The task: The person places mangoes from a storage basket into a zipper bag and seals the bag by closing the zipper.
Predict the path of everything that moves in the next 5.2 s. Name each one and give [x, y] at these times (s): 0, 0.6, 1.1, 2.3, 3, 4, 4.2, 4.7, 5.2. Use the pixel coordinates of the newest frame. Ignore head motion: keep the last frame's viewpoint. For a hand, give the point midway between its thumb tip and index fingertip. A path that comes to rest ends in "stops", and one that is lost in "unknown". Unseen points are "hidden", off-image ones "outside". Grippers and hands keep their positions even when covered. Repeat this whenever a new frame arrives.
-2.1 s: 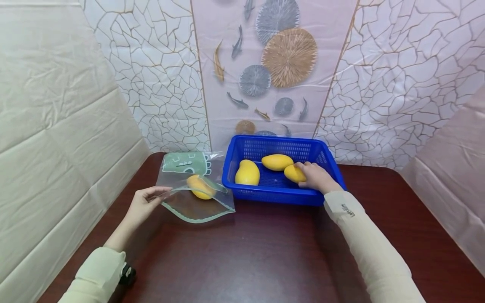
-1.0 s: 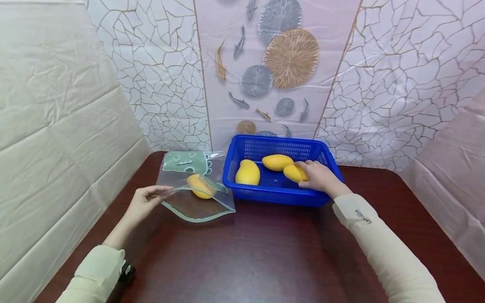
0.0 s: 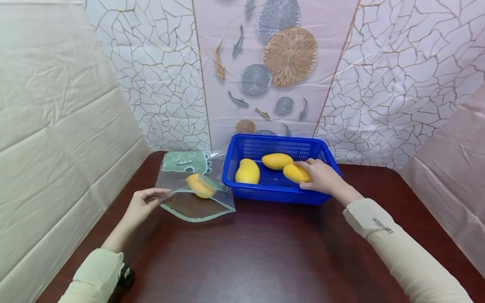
yellow mango: [296, 173] [303, 174] [302, 174] [287, 181] [276, 188] [248, 210] [242, 216] [233, 221] [221, 222]
left hand: [174, 194] [173, 194] [171, 193] [171, 194] [172, 196] [177, 196] [177, 195] [181, 195] [186, 198]
right hand: [301, 173] [307, 174] [306, 173] [291, 180] [280, 186] [251, 209] [245, 214] [236, 220] [226, 221]

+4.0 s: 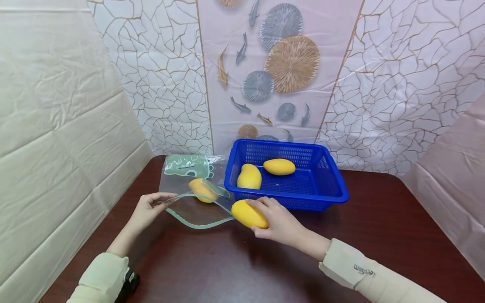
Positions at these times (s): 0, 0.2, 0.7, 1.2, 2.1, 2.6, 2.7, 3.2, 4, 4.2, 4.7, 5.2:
yellow mango: [250, 215] [244, 221] [235, 225] [223, 226] [213, 225] [208, 224] [208, 223] [204, 214] [200, 201] [200, 200] [204, 189] [210, 181]
yellow mango: [203, 190] [203, 190] [203, 190] [203, 190] [203, 190] [203, 190] [203, 190] [203, 190] [206, 183] [206, 183] [209, 175] [216, 169]
left hand: [179, 199] [179, 199] [183, 198] [188, 202] [191, 204] [192, 205] [192, 205] [192, 205] [190, 203] [188, 204] [184, 202] [180, 201]
right hand: [253, 213] [247, 219] [238, 224] [228, 226] [219, 226] [215, 226] [215, 225] [212, 220] [205, 212] [203, 211] [204, 200] [209, 193]

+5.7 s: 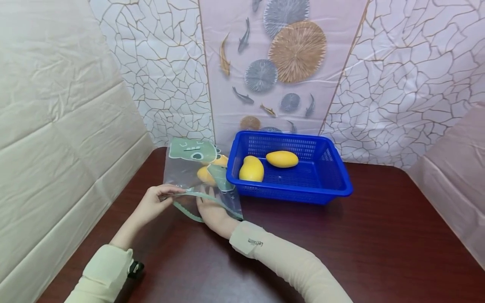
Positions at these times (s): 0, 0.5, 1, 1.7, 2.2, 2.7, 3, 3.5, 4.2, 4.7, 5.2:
right hand: [206, 194] [207, 205] [208, 212] [212, 221] [216, 229] [229, 217] [235, 205] [248, 185] [264, 165] [269, 160] [282, 156]

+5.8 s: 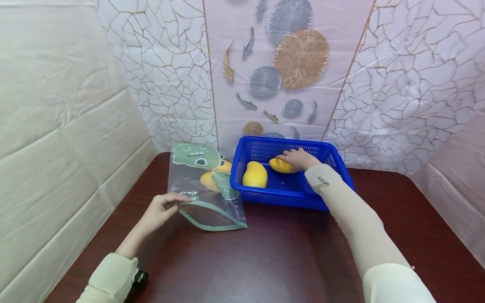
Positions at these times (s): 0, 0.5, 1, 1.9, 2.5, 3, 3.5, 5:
right hand: [288, 163] [297, 161] [294, 170] unknown

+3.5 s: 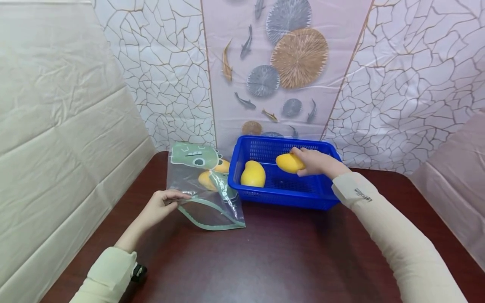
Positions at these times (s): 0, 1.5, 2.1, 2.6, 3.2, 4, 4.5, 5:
yellow mango: [290, 163] [285, 166] [275, 177] [263, 187] [245, 204] [225, 225] [224, 230] [225, 229]
right hand: [298, 164] [292, 166] [282, 179] [270, 188] [252, 205] [232, 225] [229, 231] [228, 233]

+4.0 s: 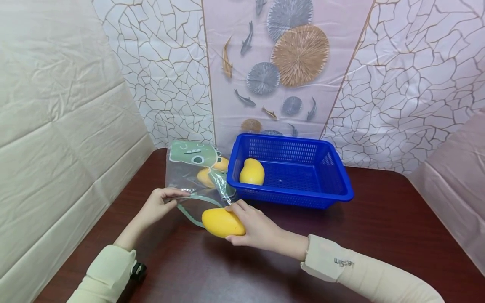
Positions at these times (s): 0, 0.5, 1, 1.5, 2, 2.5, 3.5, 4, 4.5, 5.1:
yellow mango: [224, 223] [223, 228] [223, 227] [221, 229] [214, 222] [208, 212] [210, 194] [209, 189] stops
right hand: [231, 223] [228, 229] [227, 230] [226, 232] [223, 222] [212, 215] [210, 207] [211, 202] [214, 199] [205, 208]

